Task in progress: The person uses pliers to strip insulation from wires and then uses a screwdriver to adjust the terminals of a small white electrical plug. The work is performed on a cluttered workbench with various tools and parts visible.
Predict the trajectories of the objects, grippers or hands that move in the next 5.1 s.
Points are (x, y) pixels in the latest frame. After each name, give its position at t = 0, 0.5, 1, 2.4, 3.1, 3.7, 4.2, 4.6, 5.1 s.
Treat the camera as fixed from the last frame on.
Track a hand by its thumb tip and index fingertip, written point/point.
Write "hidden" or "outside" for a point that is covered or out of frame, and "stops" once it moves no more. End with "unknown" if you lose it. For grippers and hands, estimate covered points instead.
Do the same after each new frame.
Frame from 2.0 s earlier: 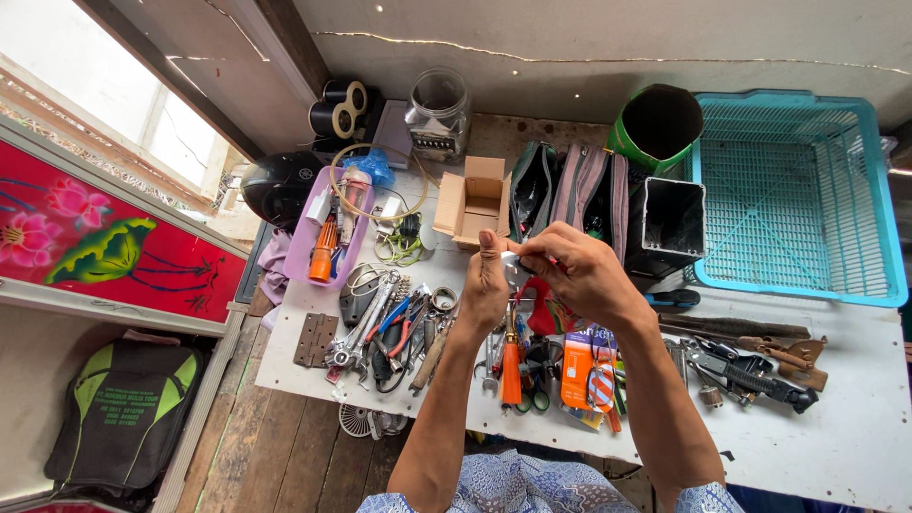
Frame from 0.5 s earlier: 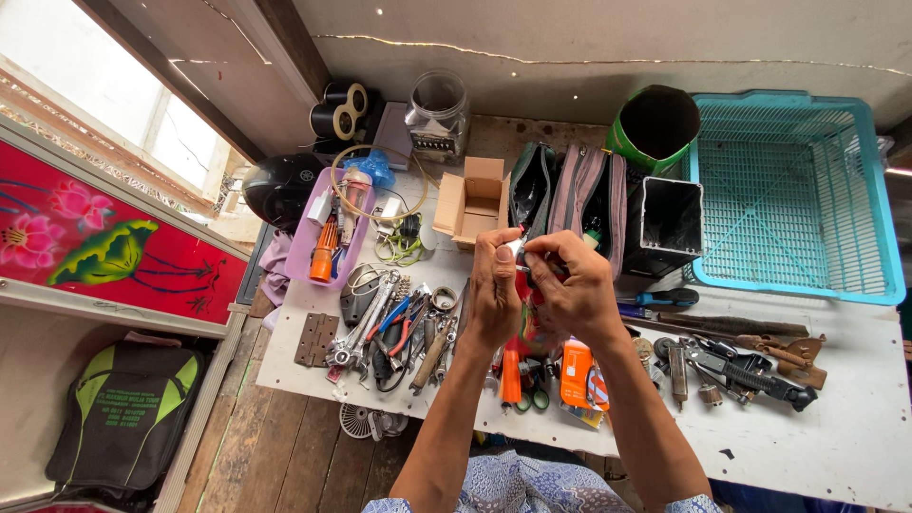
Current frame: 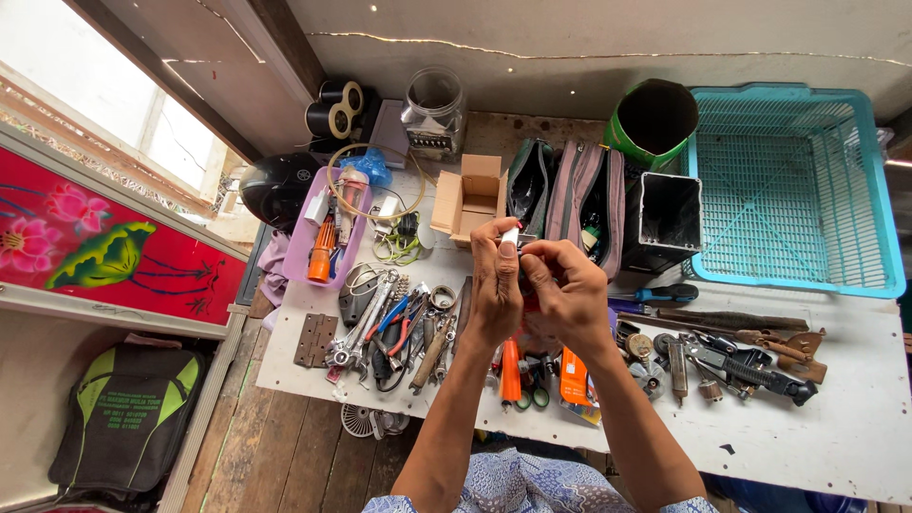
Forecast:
small white plug adapter: (510, 238) (514, 246) (515, 239) (569, 238) (604, 207) hidden hidden hidden hidden
red patterned cloth: (533, 313) (530, 303) (538, 323) (569, 309) (589, 294) (582, 291) (528, 277) (450, 291) (406, 281)
left hand: (503, 244)/(509, 226) (496, 240)/(515, 232) (509, 248)/(515, 228) (548, 229)/(565, 219) (604, 208)/(594, 192) (607, 203)/(604, 196) (514, 215)/(513, 212) (416, 243)/(418, 245) (389, 254)/(375, 246)
right hand: (527, 262)/(526, 253) (527, 260)/(530, 247) (529, 257)/(529, 252) (589, 255)/(587, 249) (613, 222)/(618, 213) (614, 213)/(614, 212) (528, 231)/(530, 220) (441, 251)/(448, 262) (403, 239)/(409, 246)

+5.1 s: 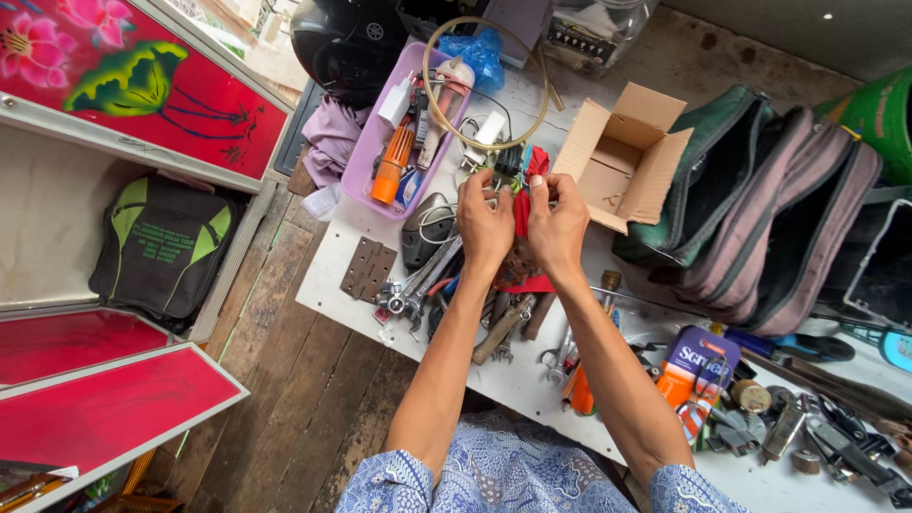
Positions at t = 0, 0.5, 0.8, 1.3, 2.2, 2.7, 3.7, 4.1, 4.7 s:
red patterned cloth: (524, 235) (515, 247) (517, 250) (528, 260) (669, 330) (726, 336) (723, 351) (720, 360) (717, 356)
black charger with wound cable: (507, 161) (507, 173) (504, 177) (508, 203) (618, 252) (657, 252) (637, 251) (636, 254) (642, 257)
left hand: (506, 188)/(490, 171) (516, 176)/(504, 153) (514, 175)/(500, 152) (509, 223)/(496, 199) (653, 312)/(637, 257) (688, 329)/(675, 266) (664, 316)/(666, 256) (661, 317)/(665, 258) (650, 300)/(683, 304)
right hand: (537, 179)/(539, 186) (525, 170)/(532, 173) (515, 173)/(528, 177) (547, 210)/(553, 205) (685, 291)/(689, 289) (724, 310)/(737, 294) (711, 329)/(726, 315) (701, 342)/(716, 329) (697, 330)/(727, 325)

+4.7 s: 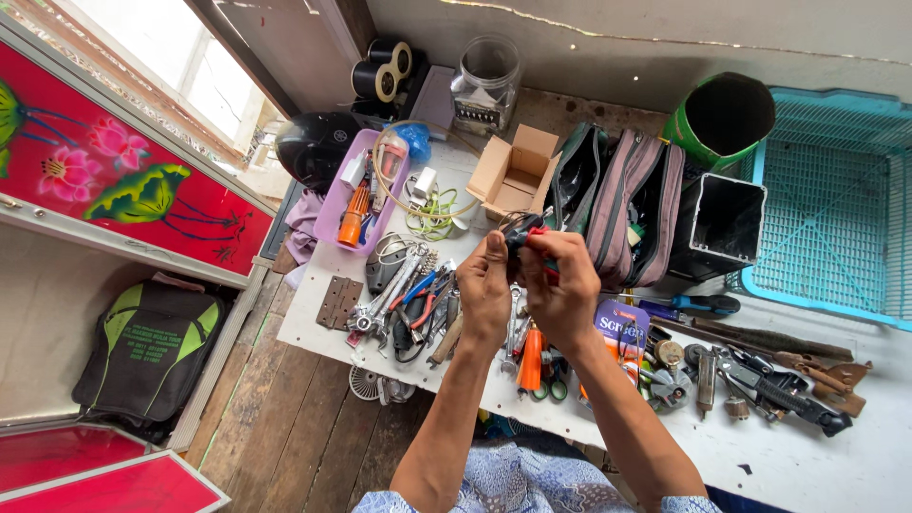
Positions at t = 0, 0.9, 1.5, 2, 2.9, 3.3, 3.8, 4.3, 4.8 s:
left hand: (496, 234)/(530, 244) (490, 233)/(525, 249) (485, 229)/(516, 241) (502, 232)/(524, 234) (495, 226)/(517, 220) (492, 227)/(522, 241) (521, 243)/(516, 209) (517, 237)/(528, 218) (503, 232)/(518, 235)
right hand: (526, 245)/(540, 236) (520, 243)/(529, 233) (530, 240)/(538, 230) (537, 230)/(545, 224) (543, 235)/(552, 233) (529, 243)/(539, 238) (543, 232)/(552, 227) (531, 240)/(541, 233) (534, 235)/(545, 231)

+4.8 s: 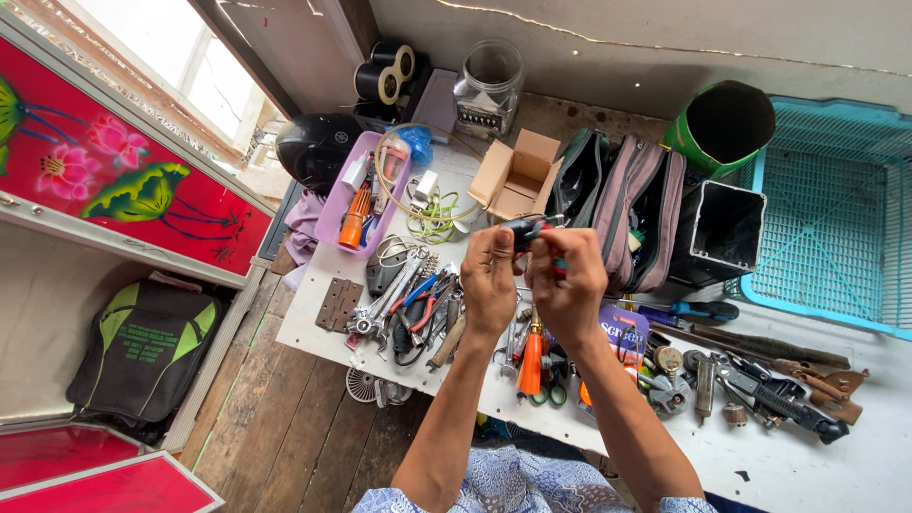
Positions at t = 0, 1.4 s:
red patterned cloth: (539, 262) (564, 240)
right hand: (536, 237)/(547, 233) (569, 214)/(577, 217)

